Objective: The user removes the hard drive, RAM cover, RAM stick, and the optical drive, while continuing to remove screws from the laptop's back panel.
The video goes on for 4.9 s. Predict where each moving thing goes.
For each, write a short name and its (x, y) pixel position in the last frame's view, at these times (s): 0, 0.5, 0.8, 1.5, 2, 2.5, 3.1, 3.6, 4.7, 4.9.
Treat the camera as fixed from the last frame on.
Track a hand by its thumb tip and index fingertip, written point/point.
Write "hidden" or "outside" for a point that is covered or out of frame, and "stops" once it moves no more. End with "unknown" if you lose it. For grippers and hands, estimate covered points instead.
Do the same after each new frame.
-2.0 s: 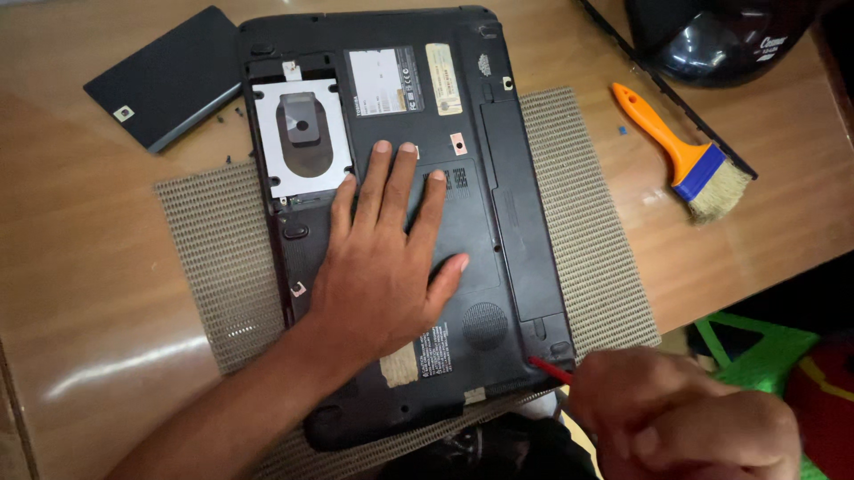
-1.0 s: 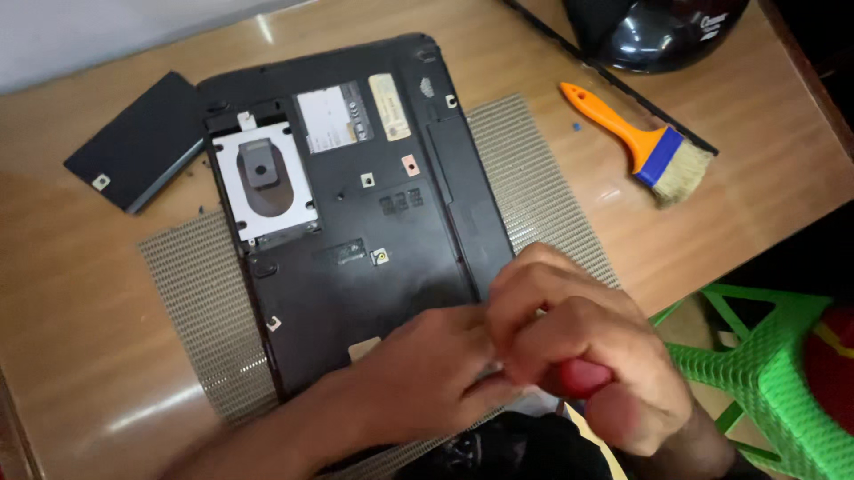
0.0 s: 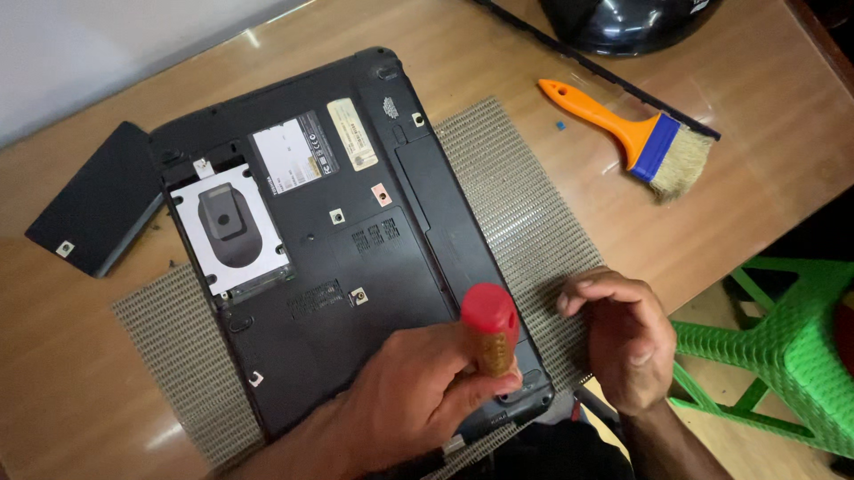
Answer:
red and yellow screwdriver: (494, 344) (495, 357) (524, 391) (564, 459) (546, 443) (553, 452) (563, 435) stops
left hand: (509, 380)/(503, 364) (515, 394)/(492, 379) (521, 404)/(513, 391) (542, 424)/(534, 428) (527, 431)/(537, 423) (532, 433)/(527, 424) (526, 419)/(543, 432) (534, 428)/(536, 428) (534, 426)/(532, 425) (524, 417)/(533, 421)
right hand: (646, 347)/(584, 291) (647, 347)/(586, 290) (653, 357)/(585, 294) (655, 370)/(587, 301) (654, 375)/(585, 302) (643, 381)/(583, 306) (644, 380)/(585, 303) (642, 379)/(585, 302) stops

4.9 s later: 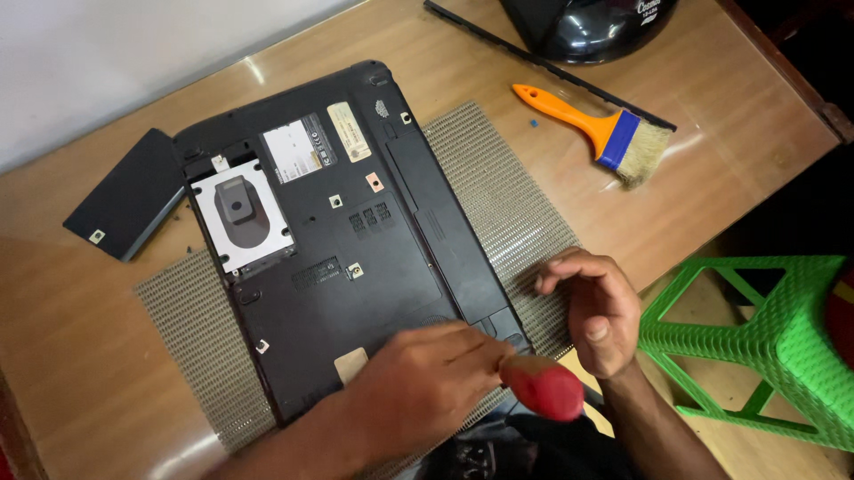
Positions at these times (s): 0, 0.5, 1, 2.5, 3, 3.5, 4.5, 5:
red and yellow screwdriver: (527, 377) (509, 344) (511, 361) (535, 402) (532, 405) (497, 384) (513, 374) (500, 389)
left hand: (498, 363)/(507, 365) (498, 349)/(496, 353) (489, 343)/(504, 359) (501, 372)/(512, 377) (496, 376)/(503, 387) (485, 381)/(493, 377) (490, 381)/(501, 380) (493, 380)/(504, 378)
right hand: (596, 323)/(554, 269) (604, 322)/(560, 272) (609, 321)/(561, 274) (601, 335)/(550, 280) (630, 479)/(580, 382) (565, 478)/outside (559, 418)/(565, 428) (539, 476)/(526, 459)

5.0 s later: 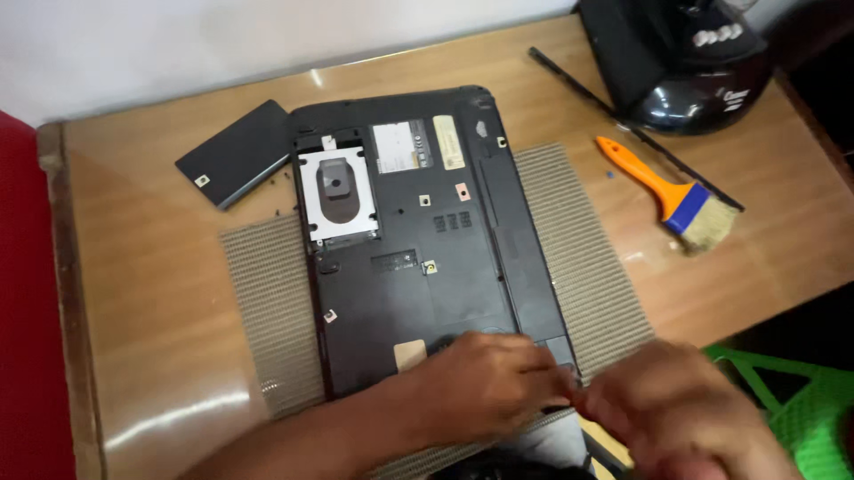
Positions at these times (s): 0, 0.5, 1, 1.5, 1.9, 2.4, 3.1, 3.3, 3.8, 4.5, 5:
red and yellow screwdriver: (582, 400) (589, 408) (597, 418) (600, 382) (667, 341) (663, 320) (634, 326) (630, 328) (619, 323) (626, 339) (621, 337)
left hand: (557, 397)/(566, 398) (517, 396)/(525, 398) (551, 389)/(537, 392) (517, 381)/(525, 373) (510, 356)/(561, 341) (523, 351)/(560, 331) (518, 355)/(558, 331) (514, 344)/(550, 328) (527, 355)/(549, 340) (647, 377)/(600, 356) (652, 376)/(600, 362)
right hand: (662, 468)/(623, 463) (611, 450)/(605, 423) (658, 428)/(567, 413) (573, 379)/(598, 402) (820, 331)/(809, 355) (748, 232)/(707, 263) (627, 266)/(620, 246) (617, 266)/(607, 250) (614, 261)/(603, 244) (625, 266)/(610, 250) (621, 268)/(610, 251)

